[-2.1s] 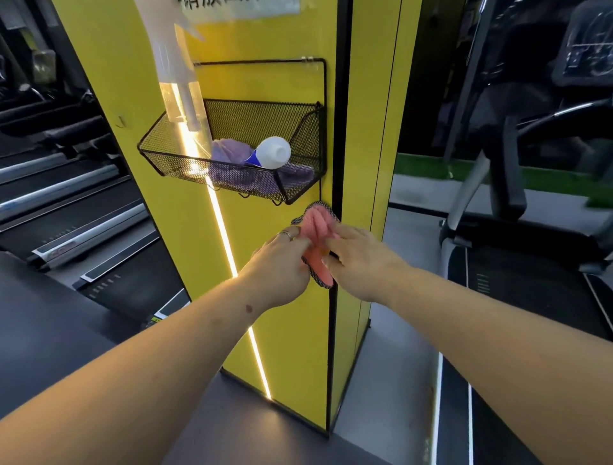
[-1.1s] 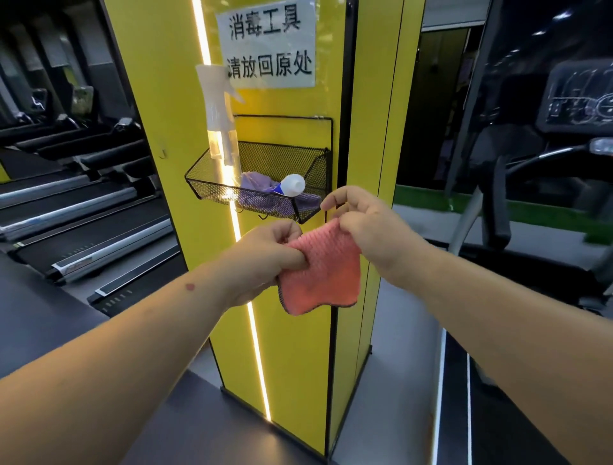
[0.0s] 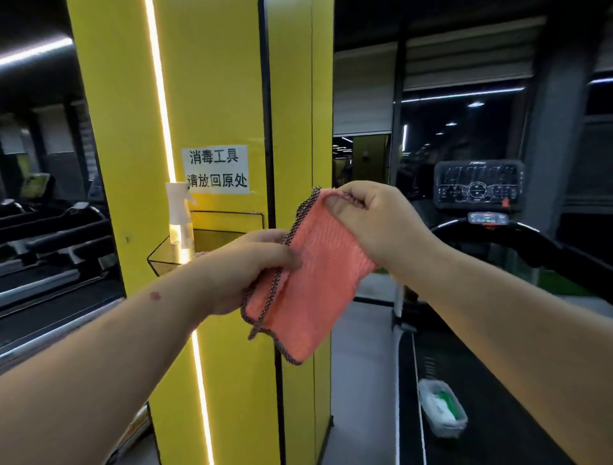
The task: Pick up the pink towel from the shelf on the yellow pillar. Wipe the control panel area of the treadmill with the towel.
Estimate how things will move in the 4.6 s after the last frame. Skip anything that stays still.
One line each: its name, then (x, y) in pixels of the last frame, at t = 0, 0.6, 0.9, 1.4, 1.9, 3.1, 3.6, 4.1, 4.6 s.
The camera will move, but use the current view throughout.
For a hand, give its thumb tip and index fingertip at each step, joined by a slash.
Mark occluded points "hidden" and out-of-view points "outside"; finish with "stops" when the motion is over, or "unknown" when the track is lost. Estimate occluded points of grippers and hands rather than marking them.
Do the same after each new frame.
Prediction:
pink towel with checkered trim: (311, 273) (551, 244) (607, 248) outside outside (563, 186) (548, 174) (533, 197) (508, 205)
left hand: (303, 270)/(311, 260) (514, 217)/(576, 244) (583, 218)/outside outside outside (545, 177)/(538, 187) (533, 166)/(525, 174) (516, 192)/(513, 199) (494, 202)/(494, 206)
right hand: (327, 193)/(323, 209) (584, 302)/(537, 266) outside/(596, 271) outside outside (574, 172)/(577, 183) (558, 162)/(559, 170) (535, 187)/(537, 193) (509, 203)/(509, 205)

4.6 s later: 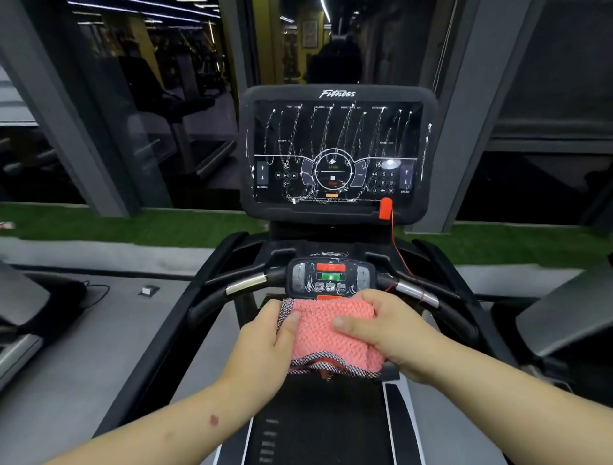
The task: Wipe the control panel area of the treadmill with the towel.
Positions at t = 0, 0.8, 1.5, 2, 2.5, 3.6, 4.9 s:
pink towel with checkered trim: (328, 335) (332, 273) (323, 246) (304, 266) (310, 270) (297, 262) (307, 261)
left hand: (293, 309)/(290, 326) (286, 267)/(287, 272) (276, 289)/(276, 271) stops
right hand: (332, 323)/(339, 313) (336, 257)/(338, 260) (320, 253)/(326, 254) (318, 280)/(304, 270) (328, 287)/(309, 277) (318, 279)/(296, 265) (329, 270)/(304, 263)

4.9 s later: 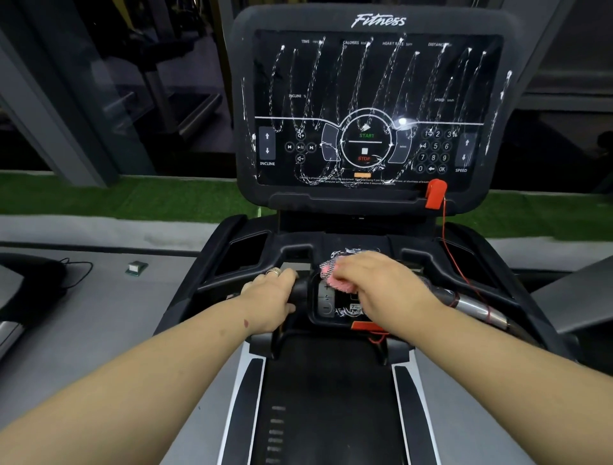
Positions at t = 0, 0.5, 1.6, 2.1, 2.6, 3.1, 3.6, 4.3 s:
pink towel with checkered trim: (338, 274) (324, 270) (355, 278) (337, 279) (343, 298) (357, 297) (362, 277) (339, 277)
right hand: (369, 287)/(335, 278) (362, 301)/(319, 273) (388, 326)/(345, 301) (367, 318)/(326, 293) (377, 336)/(332, 319) (388, 329)/(344, 316) (394, 319)/(349, 298) (371, 296)/(331, 275)

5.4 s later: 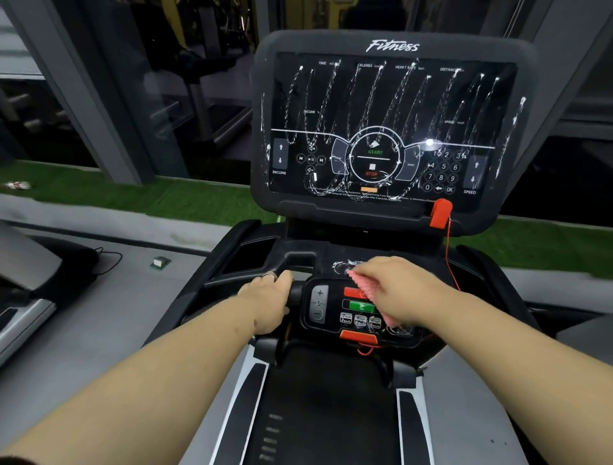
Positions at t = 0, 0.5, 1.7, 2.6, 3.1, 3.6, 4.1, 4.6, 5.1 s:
pink towel with checkered trim: (370, 290) (356, 287) (394, 299) (361, 282) (372, 310) (393, 293) (393, 316) (411, 301) (391, 314)
left hand: (287, 306)/(287, 286) (287, 308)/(291, 289) (295, 268)/(297, 288) (331, 266)/(321, 270) (328, 294)/(325, 270) (332, 293)/(330, 269) (334, 307)/(331, 269) stops
right hand: (368, 272)/(356, 278) (351, 273)/(346, 283) (403, 286)/(363, 277) (376, 308)/(354, 297) (403, 354)/(370, 338) (429, 348)/(388, 317) (427, 364)/(381, 340) (441, 345)/(406, 327) (421, 357)/(383, 336)

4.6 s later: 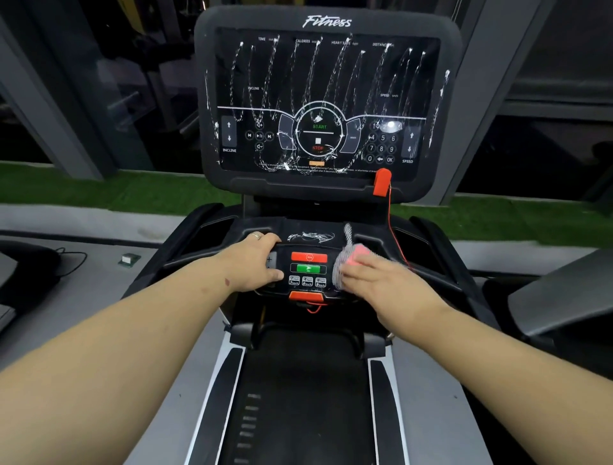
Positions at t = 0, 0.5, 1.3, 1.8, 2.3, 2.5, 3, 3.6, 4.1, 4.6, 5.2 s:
pink towel with checkered trim: (351, 260) (335, 274) (315, 278) (330, 263) (313, 261) (327, 264) (316, 257) (323, 272) (321, 277) (314, 279) (334, 279)
right hand: (376, 295)/(349, 285) (361, 309)/(329, 294) (333, 312)/(308, 299) (341, 291)/(321, 281) (320, 294)/(301, 281) (332, 294)/(321, 288) (329, 289)/(304, 274) (336, 308)/(310, 294) (336, 299)/(316, 287) (320, 299)/(313, 296) (342, 296)/(335, 292)

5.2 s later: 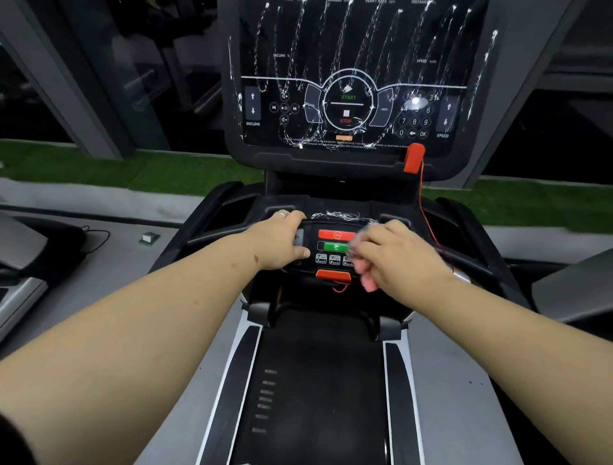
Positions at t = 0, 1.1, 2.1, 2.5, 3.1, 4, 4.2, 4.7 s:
pink towel with checkered trim: (362, 257) (351, 262) (360, 222) (361, 224) (327, 217) (323, 216) (341, 218) (309, 209)
left hand: (308, 251)/(303, 216) (308, 250)/(303, 215) (308, 250)/(304, 215) (309, 250)/(304, 216) (263, 215)/(254, 196) (277, 224)/(266, 193) stops
right hand: (370, 275)/(363, 270) (381, 275)/(353, 273) (396, 245)/(364, 228) (397, 244)/(367, 234) (350, 218)/(331, 213) (332, 221)/(324, 222) (358, 218)/(343, 223) (317, 215)/(315, 221)

